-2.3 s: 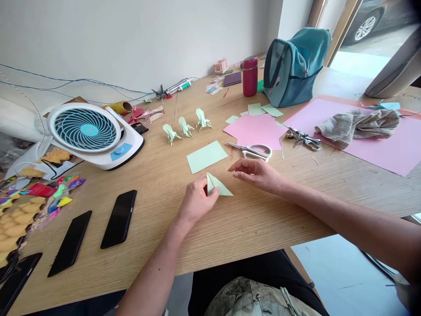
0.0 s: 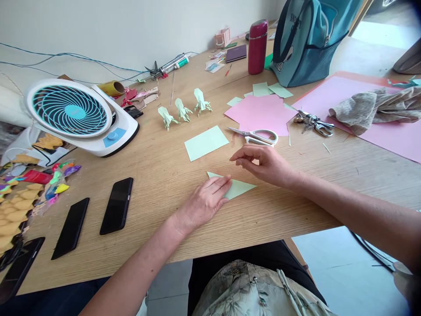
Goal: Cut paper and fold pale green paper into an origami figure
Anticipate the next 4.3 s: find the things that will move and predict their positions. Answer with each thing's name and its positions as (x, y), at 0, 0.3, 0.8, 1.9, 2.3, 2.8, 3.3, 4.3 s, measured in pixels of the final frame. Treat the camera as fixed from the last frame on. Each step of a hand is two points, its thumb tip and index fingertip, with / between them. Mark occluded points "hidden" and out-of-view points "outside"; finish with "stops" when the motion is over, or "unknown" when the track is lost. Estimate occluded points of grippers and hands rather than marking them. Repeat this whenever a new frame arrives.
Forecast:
folded pale green paper triangle: (232, 186) (223, 185) (225, 185) (229, 183) (228, 184) (226, 184) (228, 184) (229, 185)
left hand: (228, 199)/(234, 184) (236, 202)/(228, 180) (241, 217)/(227, 180) (239, 224)/(232, 183) (237, 222)/(231, 183) (238, 222)/(230, 182) (240, 232)/(235, 185) (240, 227)/(236, 189)
right hand: (239, 161)/(232, 164) (234, 179)/(225, 180) (235, 208)/(226, 179) (238, 201)/(232, 168) (239, 202)/(227, 173) (238, 206)/(229, 176) (243, 202)/(231, 182) (243, 175)/(249, 171)

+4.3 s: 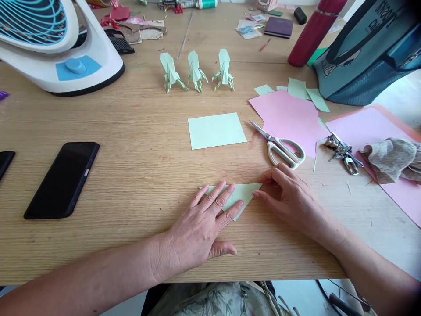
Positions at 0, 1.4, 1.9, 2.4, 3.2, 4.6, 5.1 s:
left hand: (241, 257)/(243, 204) (239, 248)/(239, 203) (236, 235)/(237, 202) (231, 218)/(234, 193) (221, 198)/(231, 191) (220, 199)/(231, 193) (226, 207)/(233, 200)
right hand: (256, 190)/(264, 186) (255, 196)/(255, 193) (255, 204)/(246, 194) (253, 203)/(242, 193) (253, 195)/(250, 188) (256, 211)/(238, 200) (256, 214)/(238, 201)

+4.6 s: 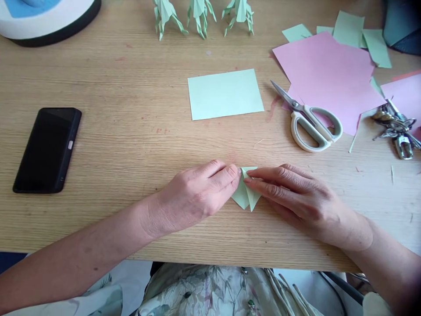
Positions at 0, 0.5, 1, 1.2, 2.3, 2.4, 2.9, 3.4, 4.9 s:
left hand: (225, 182)/(238, 175) (231, 192)/(240, 184) (226, 207)/(243, 199) (226, 210)/(244, 198) (225, 210)/(244, 199) (225, 211)/(244, 200) (225, 211)/(245, 201) (223, 211)/(246, 203) (238, 210)/(245, 198)
right hand: (268, 198)/(246, 184) (267, 202)/(246, 186) (266, 201)/(246, 184) (267, 201)/(247, 184) (264, 200)/(244, 184) (262, 199)/(242, 181) (256, 199)/(241, 178) (263, 191)/(246, 176) (272, 197)/(252, 182)

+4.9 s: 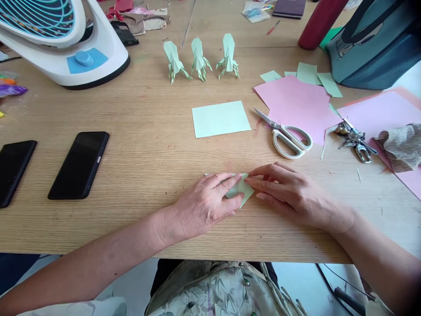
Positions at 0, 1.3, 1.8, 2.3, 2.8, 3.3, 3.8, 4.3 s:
folded pale green paper triangle: (239, 188) (240, 186) (239, 186) (238, 188) (238, 189) (239, 191) (233, 196) (231, 194)
left hand: (235, 208)/(240, 199) (237, 222)/(244, 197) (239, 235)/(248, 195) (237, 238)/(247, 197) (231, 246)/(251, 204) (232, 243)/(248, 208) (238, 205)/(237, 187) (239, 199)/(225, 176)
right hand: (261, 194)/(245, 183) (269, 204)/(253, 194) (261, 205)/(245, 188) (261, 206)/(244, 191) (265, 208)/(250, 194) (270, 206)/(256, 197) (260, 210)/(244, 199) (259, 214)/(241, 202)

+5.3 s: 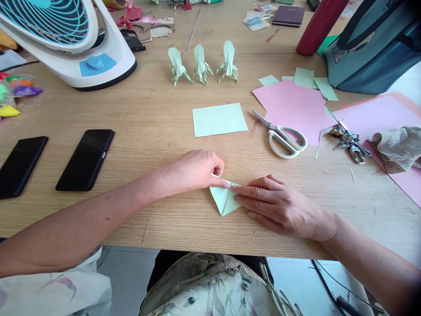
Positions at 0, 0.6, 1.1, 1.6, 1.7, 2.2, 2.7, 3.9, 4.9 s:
folded pale green paper triangle: (225, 197) (225, 196) (226, 196) (228, 197) (228, 197) (231, 198) (234, 198) (239, 195) (239, 195)
left hand: (231, 185)/(213, 181) (232, 184)/(219, 179) (231, 184)/(225, 184) (224, 186)/(224, 182) (224, 185)/(224, 182) (224, 191)/(228, 193) (224, 205)/(232, 200) (228, 207)/(240, 202) (221, 213)/(238, 211)

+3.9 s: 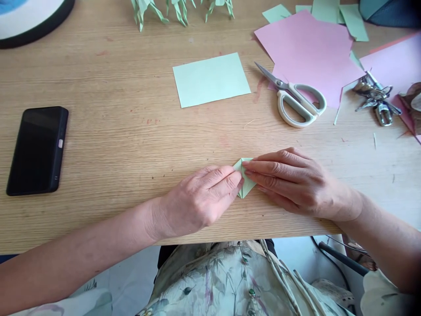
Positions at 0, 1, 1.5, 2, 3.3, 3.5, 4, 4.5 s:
left hand: (231, 193)/(245, 186) (224, 201)/(243, 196) (223, 203)/(245, 197) (224, 205)/(241, 196) (218, 202)/(240, 197) (218, 203)/(239, 198) (228, 208)/(245, 180) (228, 213)/(244, 177)
right hand: (265, 186)/(244, 178) (265, 190)/(244, 183) (264, 191)/(248, 184) (257, 205)/(244, 195) (260, 211)/(242, 197) (259, 212)/(242, 197) (258, 213)/(243, 200) (258, 215)/(243, 200)

